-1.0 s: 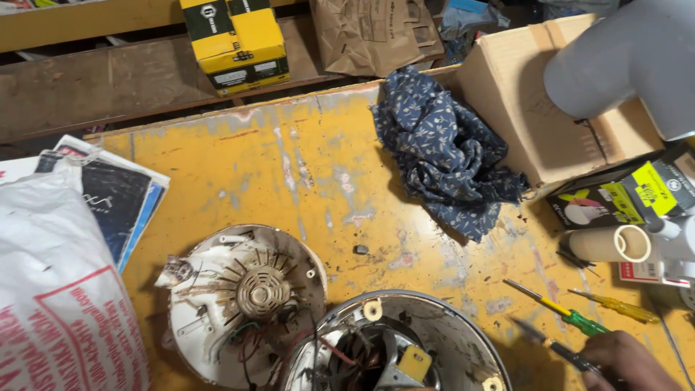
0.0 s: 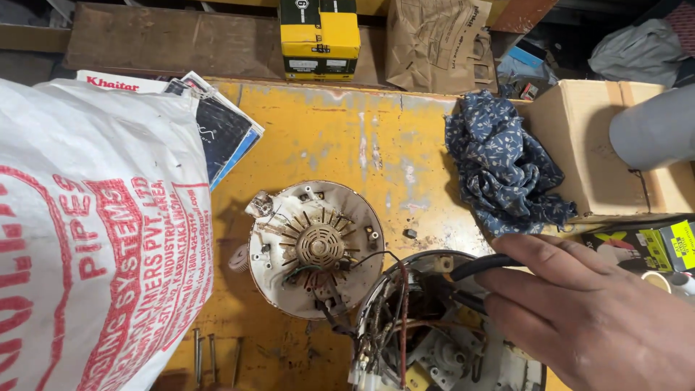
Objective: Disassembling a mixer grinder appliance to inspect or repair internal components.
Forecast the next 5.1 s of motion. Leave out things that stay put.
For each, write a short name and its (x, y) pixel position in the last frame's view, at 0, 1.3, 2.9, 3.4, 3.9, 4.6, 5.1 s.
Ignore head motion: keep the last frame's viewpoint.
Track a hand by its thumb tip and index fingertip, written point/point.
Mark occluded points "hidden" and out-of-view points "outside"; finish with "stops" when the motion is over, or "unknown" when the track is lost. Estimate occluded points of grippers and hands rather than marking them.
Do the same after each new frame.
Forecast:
round mixer body with motor: (445, 337) (433, 343) hidden (428, 327) (436, 334) (437, 326) (432, 326)
black-handled cutting pliers: (478, 282) (485, 299) (429, 293) (433, 309) (451, 306) (442, 304) (449, 310)
left hand: outside/(270, 385) outside/(364, 353) unknown
right hand: (536, 355)/(502, 302) (537, 363)/(518, 321) (426, 323)/(451, 304) (433, 332)/(456, 324) (452, 340)/(473, 322) (449, 338)/(470, 312) (462, 344)/(475, 308)

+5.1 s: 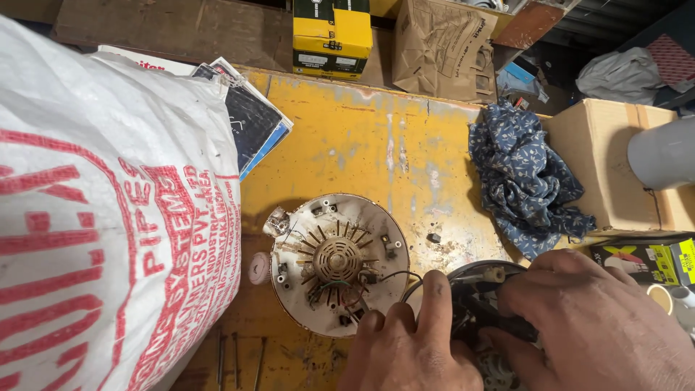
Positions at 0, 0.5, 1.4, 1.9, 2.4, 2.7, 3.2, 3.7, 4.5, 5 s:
round mixer body with motor: (478, 331) (475, 327) (551, 350) stops
black-handled cutting pliers: (494, 315) (490, 314) (618, 371) outside outside outside outside (552, 363) outside outside
wired rotary switch with translucent knob: hidden hidden hidden hidden hidden hidden hidden outside (631, 381) (609, 387)
small dark motor part: hidden hidden (557, 360) outside outside outside outside hidden hidden hidden
left hand: (433, 345)/(426, 274) (441, 351)/(424, 276) outside/(540, 337) outside outside outside outside outside outside/(632, 307) (575, 354)/(536, 293)
right hand: (510, 350)/(521, 314) (506, 352)/(514, 320) outside outside outside outside outside (600, 370)/(573, 376) outside unknown

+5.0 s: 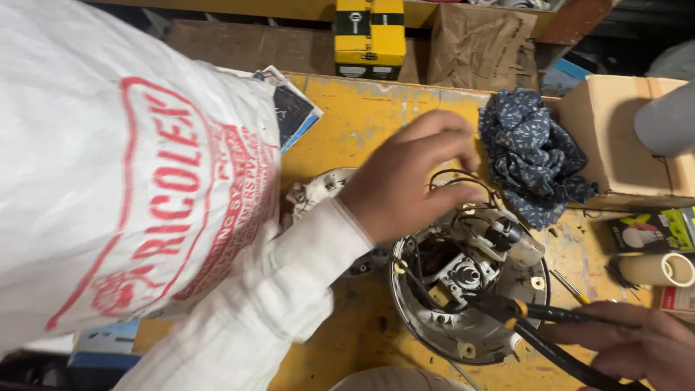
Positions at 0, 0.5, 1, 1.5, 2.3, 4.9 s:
round mixer body with motor: (469, 285) (474, 289) (468, 280) (452, 271) (449, 271) (469, 277)
black-handled cutting pliers: (558, 346) (529, 332) (633, 368) (650, 357) (463, 263) (471, 264)
wired rotary switch with translucent knob: (505, 239) (503, 239) (504, 231) (502, 225) (486, 227) (506, 224)
left hand: (481, 216)/(458, 179) (397, 280)/(412, 257) (408, 261)/(419, 257) (398, 283)/(407, 270) (411, 321)/(412, 319) (426, 313)/(426, 305)

